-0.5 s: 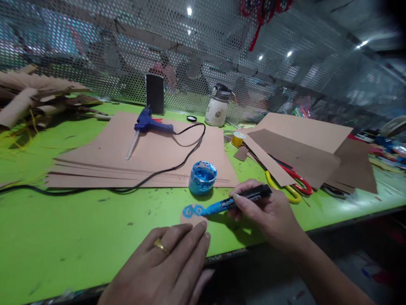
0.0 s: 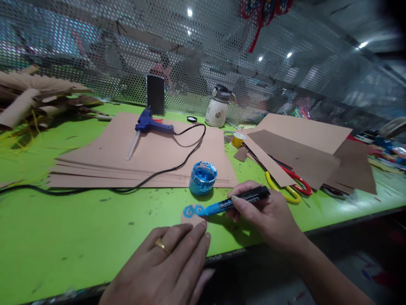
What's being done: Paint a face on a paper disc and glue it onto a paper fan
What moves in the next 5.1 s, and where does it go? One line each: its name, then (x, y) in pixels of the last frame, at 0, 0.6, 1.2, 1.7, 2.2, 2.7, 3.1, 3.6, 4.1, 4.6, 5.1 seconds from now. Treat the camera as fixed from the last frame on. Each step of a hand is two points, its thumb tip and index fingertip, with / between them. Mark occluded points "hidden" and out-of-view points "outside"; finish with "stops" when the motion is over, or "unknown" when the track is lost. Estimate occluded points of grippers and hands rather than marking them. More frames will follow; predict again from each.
black marker with blue paint-covered tip: (234, 202) (238, 201) (237, 198) (231, 201) (234, 200) (235, 204) (237, 202) (234, 199) (235, 200) (244, 196) (236, 197)
right hand: (233, 200)/(232, 201) (235, 198)/(235, 200) (235, 196)/(234, 197) (230, 204)/(227, 200) (233, 200)/(232, 199) (232, 204)/(230, 203) (236, 201)/(233, 200) (233, 199)/(231, 199) (234, 200)/(233, 200) (242, 192)/(242, 194) (237, 198)/(234, 195)

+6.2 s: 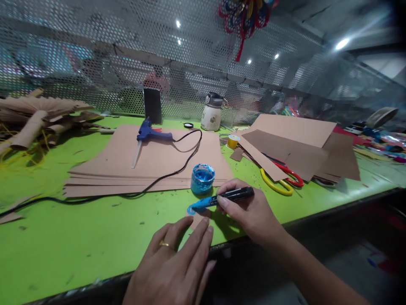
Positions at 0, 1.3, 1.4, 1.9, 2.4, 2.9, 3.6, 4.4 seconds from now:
black marker with blue paint-covered tip: (222, 198) (222, 199) (223, 199) (220, 201) (222, 199) (223, 197) (245, 187) (242, 192)
left hand: (204, 259)/(214, 233) (207, 258)/(212, 233) (207, 259)/(213, 233) (207, 257)/(213, 231) (208, 259)/(214, 232) (209, 257)/(215, 232) (206, 258)/(216, 233) (206, 268)/(217, 241)
right hand: (218, 200)/(218, 197) (218, 201)/(218, 198) (219, 200)/(219, 198) (217, 205)/(216, 201) (218, 202)/(218, 199) (220, 199)/(220, 196) (249, 176)/(249, 186) (245, 181)/(247, 191)

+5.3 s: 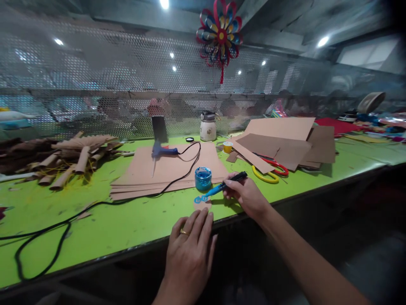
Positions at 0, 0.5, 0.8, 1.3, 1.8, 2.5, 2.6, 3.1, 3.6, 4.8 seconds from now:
black marker with blue paint-covered tip: (224, 186) (222, 190) (222, 191) (221, 192) (221, 194) (221, 192) (222, 190) (219, 158) (213, 158) (230, 165)
right hand: (225, 181)/(226, 183) (219, 184)/(221, 188) (218, 186)/(221, 190) (218, 187)/(220, 190) (218, 189)/(221, 193) (220, 187)/(221, 190) (222, 185)/(223, 187) (216, 153)/(220, 159) (208, 157)/(211, 161) (232, 159)/(231, 165)

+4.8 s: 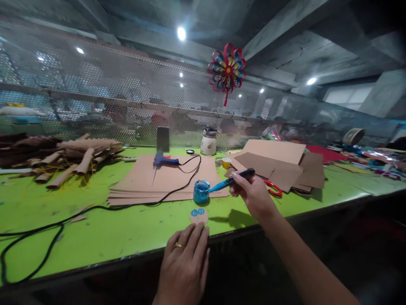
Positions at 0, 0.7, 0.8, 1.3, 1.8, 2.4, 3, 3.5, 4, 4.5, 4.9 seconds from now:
black marker with blue paint-covered tip: (231, 180) (221, 205) stops
right hand: (232, 175)/(231, 181) (220, 203)/(220, 205) stops

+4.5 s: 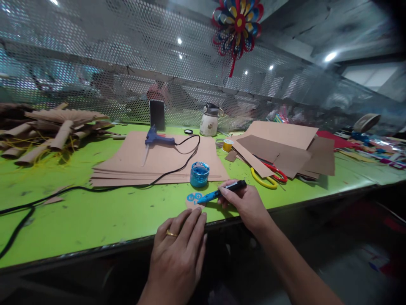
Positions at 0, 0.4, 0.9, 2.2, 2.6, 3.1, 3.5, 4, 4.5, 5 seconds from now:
black marker with blue paint-covered tip: (221, 192) (219, 193) (222, 191) (222, 193) (221, 192) (221, 192) (221, 192) (225, 189) (217, 158) (220, 154)
right hand: (221, 189)/(220, 192) (219, 190)/(219, 192) (221, 188)/(220, 190) (220, 189)/(220, 192) (220, 190)/(220, 192) (220, 189)/(220, 191) (220, 190)/(219, 191) (225, 188)/(224, 183) (212, 162)/(211, 159) (219, 149)/(218, 151)

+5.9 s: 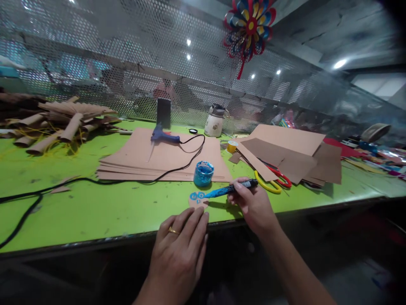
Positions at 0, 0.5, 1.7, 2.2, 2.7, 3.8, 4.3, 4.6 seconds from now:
right hand: (235, 183)/(234, 185) (227, 188)/(226, 189) stops

